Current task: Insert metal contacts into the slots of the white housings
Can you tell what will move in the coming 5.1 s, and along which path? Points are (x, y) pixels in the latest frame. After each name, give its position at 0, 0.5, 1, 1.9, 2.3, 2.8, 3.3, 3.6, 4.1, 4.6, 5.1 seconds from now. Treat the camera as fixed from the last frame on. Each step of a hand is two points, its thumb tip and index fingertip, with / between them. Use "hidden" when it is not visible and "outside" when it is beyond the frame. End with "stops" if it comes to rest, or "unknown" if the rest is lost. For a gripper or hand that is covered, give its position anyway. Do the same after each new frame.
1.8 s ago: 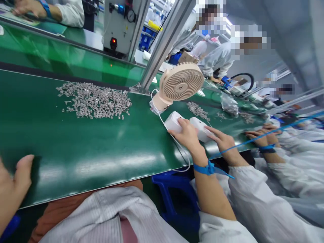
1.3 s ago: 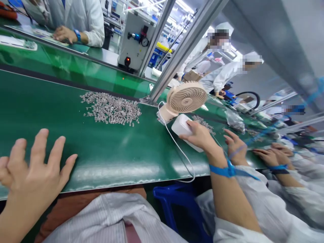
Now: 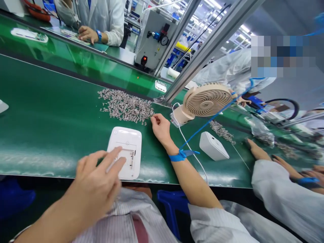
white plastic housing: (124, 153) (134, 151) (138, 153) (138, 152) (137, 152) (90, 136) (25, 114) stops
white plastic housing: (213, 146) (213, 146) (213, 146) (213, 146) (213, 146) (213, 144) (196, 136) (159, 145) (95, 148) (97, 150) (116, 150)
left hand: (115, 171)/(126, 159) (138, 174)/(144, 155) (149, 172)/(150, 155) (150, 168)/(152, 153) (151, 169)/(153, 153) unknown
right hand: (153, 117)/(150, 119) (157, 136)/(156, 139) (154, 146)/(150, 150) (156, 151)/(150, 150) (153, 145)/(152, 150) (201, 137)/(224, 140) (186, 149)/(213, 138) (156, 158)/(171, 141) (151, 134)/(149, 135) (145, 122)/(146, 125) (145, 122)/(143, 124)

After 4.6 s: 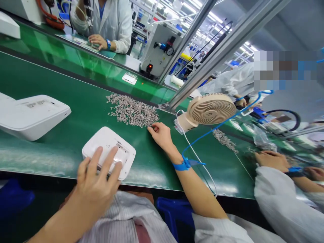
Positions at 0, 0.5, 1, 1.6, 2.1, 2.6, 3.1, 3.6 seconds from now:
white plastic housing: (109, 153) (124, 153) stops
left hand: (118, 174)/(120, 163) (138, 168)/(139, 156) (141, 166)/(139, 156) (140, 167)/(140, 157) (141, 167)/(139, 157) (141, 168)/(141, 156) (143, 168)/(142, 154) (145, 167)/(142, 154)
right hand: (150, 127)/(150, 130) (150, 127)/(148, 129) (152, 128)/(150, 132) (147, 134)/(142, 134) (149, 134)/(143, 134) (141, 143)/(137, 148) (140, 143)/(137, 148) (145, 146)/(138, 149)

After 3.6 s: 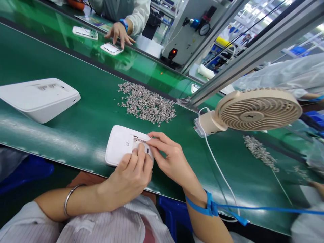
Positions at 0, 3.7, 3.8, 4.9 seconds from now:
white plastic housing: (129, 148) (78, 119) stops
white plastic housing: hidden (228, 148) (234, 150) (149, 157)
right hand: (153, 144)/(144, 147) (215, 143)/(230, 148) (221, 146)/(236, 151) (169, 121)/(165, 120)

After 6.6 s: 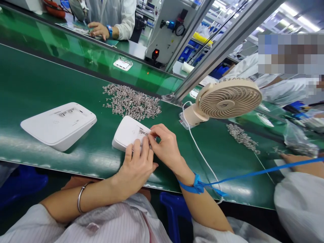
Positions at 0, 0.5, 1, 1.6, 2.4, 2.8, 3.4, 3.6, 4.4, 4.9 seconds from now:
white plastic housing: (133, 136) (133, 135) (133, 136) (132, 135) (132, 136) (131, 136) (99, 149) (86, 141) (56, 127) (56, 127)
white plastic housing: hidden hidden hidden (203, 140) (203, 140) (203, 140) (202, 143) (206, 142) (144, 157) (133, 148)
left hand: (154, 159)/(149, 142) (155, 158)/(150, 143) (154, 156)/(149, 142) (154, 157)/(149, 143) (155, 156)/(150, 142) (152, 157)/(150, 143) (119, 154)/(119, 146) (105, 141)/(108, 140) (130, 165)/(133, 156) (154, 189)/(147, 163)
right hand: (151, 134)/(151, 139) (151, 134)/(149, 139) (153, 139)/(150, 139) (152, 134)/(151, 137) (153, 142)/(146, 140) (151, 137)/(152, 136) (198, 129)/(216, 130) (201, 138)/(216, 141) (159, 119)/(157, 116) (158, 117)/(156, 119)

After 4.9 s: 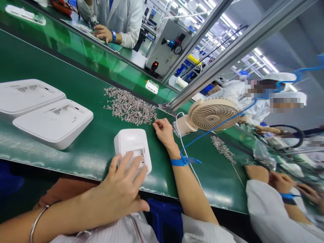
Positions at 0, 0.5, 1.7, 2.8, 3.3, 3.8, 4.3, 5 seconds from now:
white plastic housing: (133, 151) (132, 150) (127, 144) (25, 90) outside stops
left hand: (149, 192)/(144, 166) (141, 167)/(139, 153) (141, 163)/(142, 148) (82, 117)/(61, 91) (135, 172)/(138, 155) (133, 169)/(137, 153) (132, 169)/(137, 152) (130, 167)/(137, 151)
right hand: (155, 123)/(153, 125) (159, 124)/(159, 126) (147, 143)/(139, 144) (154, 126)/(156, 124) (154, 120)/(154, 122) (149, 121)/(145, 125) (146, 127)/(139, 126) (139, 134)/(131, 133)

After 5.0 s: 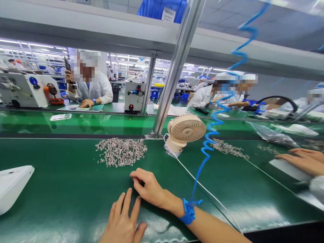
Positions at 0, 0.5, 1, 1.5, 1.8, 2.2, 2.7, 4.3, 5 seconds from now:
white plastic housing: (290, 169) (290, 169) (290, 169) (290, 169) (202, 165) (206, 168) (204, 170) (99, 222) (109, 207)
left hand: (141, 221)/(141, 196) (140, 220)/(136, 196) (121, 206)/(122, 191) (122, 202)/(122, 197) (128, 203)/(125, 191) (129, 204)/(127, 193) (130, 209)/(127, 197) (106, 181)/(106, 181) (147, 227)/(133, 200)
right hand: (136, 178)/(128, 179) (135, 177)/(129, 173) (127, 210)/(115, 196) (132, 193)/(129, 199) (178, 160)/(176, 161) (193, 165)/(191, 165) (203, 179)/(199, 180) (139, 191)/(136, 197) (134, 189)/(134, 197)

